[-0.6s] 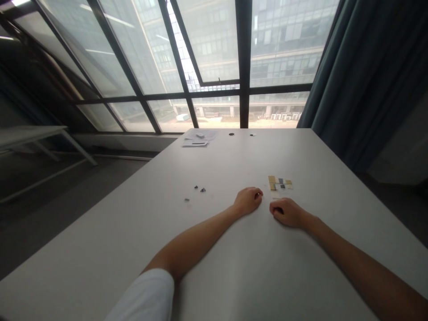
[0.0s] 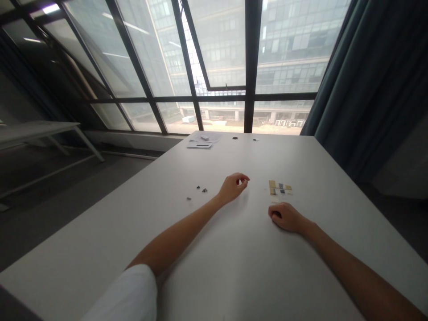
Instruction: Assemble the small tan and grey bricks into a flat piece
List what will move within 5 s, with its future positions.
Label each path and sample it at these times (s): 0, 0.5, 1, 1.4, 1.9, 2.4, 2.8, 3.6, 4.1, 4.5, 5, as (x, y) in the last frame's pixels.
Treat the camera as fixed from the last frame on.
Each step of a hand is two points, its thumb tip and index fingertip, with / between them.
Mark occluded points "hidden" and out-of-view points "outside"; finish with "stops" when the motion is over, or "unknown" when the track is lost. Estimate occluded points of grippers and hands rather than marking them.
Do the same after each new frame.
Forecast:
small flat grey brick: (189, 199) (189, 199) (188, 199) (206, 200) (247, 207) (259, 209) (261, 210) (264, 209) stops
left hand: (245, 182)/(249, 181) (190, 202)/(192, 198) (188, 200)/(189, 200) (204, 200)/(205, 201) (246, 209)/(248, 210) (258, 209)/(259, 203) (261, 211)/(255, 206) (258, 209)/(260, 209) stops
right hand: (275, 216)/(274, 220) (275, 216)/(274, 220) (275, 216)/(274, 220) (274, 215)/(273, 219) (274, 215)/(272, 219) (274, 215)/(271, 218) (274, 215)/(271, 218) (270, 211)/(265, 208) stops

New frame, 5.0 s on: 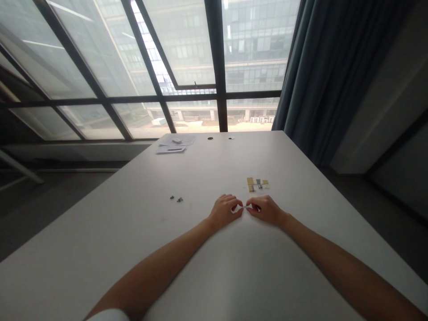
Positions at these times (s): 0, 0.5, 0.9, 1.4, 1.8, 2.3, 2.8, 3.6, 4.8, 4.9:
small flat grey brick: (245, 208) (245, 208) (245, 207) (245, 208) (245, 207) (253, 195) (262, 191) stops
right hand: (250, 208)/(248, 208) (250, 208)/(248, 208) (250, 208)/(248, 208) (249, 209)/(247, 207) (249, 208)/(248, 208) (256, 197)/(255, 196) (266, 191)/(264, 191) stops

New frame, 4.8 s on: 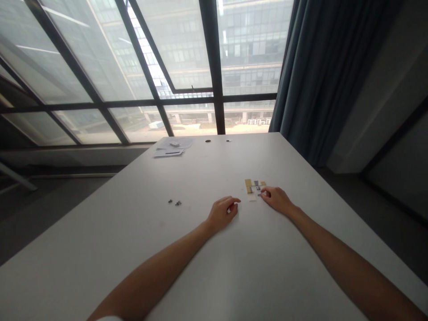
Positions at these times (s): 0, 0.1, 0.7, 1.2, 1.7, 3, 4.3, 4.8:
small thin grey brick: (179, 202) (179, 202) (179, 202) (179, 202) (179, 202) (179, 202) (180, 203) (191, 200)
left hand: (234, 206)/(240, 204) (234, 206)/(240, 204) (235, 206)/(240, 204) (234, 205)/(238, 203) (234, 207)/(237, 206) (234, 207)/(237, 206) (181, 206)/(177, 203) (190, 200)/(188, 199)
right hand: (263, 195)/(262, 194) (263, 195)/(262, 195) (263, 195)/(262, 194) (249, 207)/(254, 213) (247, 217)/(251, 222) stops

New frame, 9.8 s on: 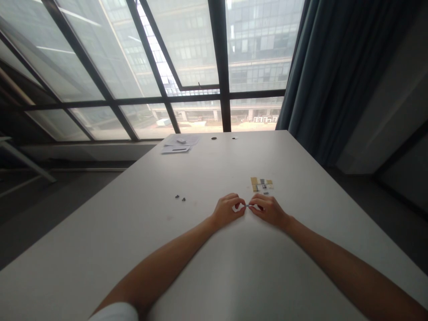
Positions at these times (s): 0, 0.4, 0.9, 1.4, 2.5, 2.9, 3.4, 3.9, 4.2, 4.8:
small thin grey brick: (247, 205) (248, 205) (248, 205) (249, 205) (268, 194) stops
right hand: (251, 207)/(250, 208) (251, 206)/(250, 208) (252, 206)/(251, 208) (252, 206)/(250, 207) (270, 196)/(270, 198) (270, 195)/(271, 198) (269, 194)/(271, 198) stops

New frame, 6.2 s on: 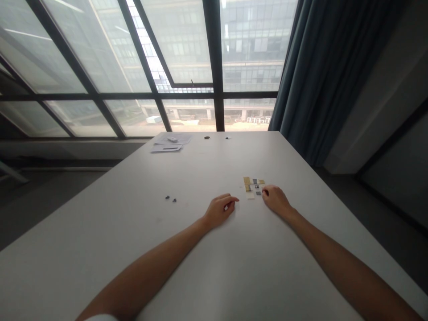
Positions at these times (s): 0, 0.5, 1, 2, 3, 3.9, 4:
left hand: (232, 203)/(239, 202) (233, 203)/(239, 203) (233, 204)/(239, 203) (230, 204)/(234, 204) (230, 204)/(234, 204) (222, 206)/(227, 203) (211, 201)/(214, 200)
right hand: (265, 191)/(263, 195) (263, 191)/(261, 195) (263, 191)/(261, 195) (249, 213)/(249, 217) stops

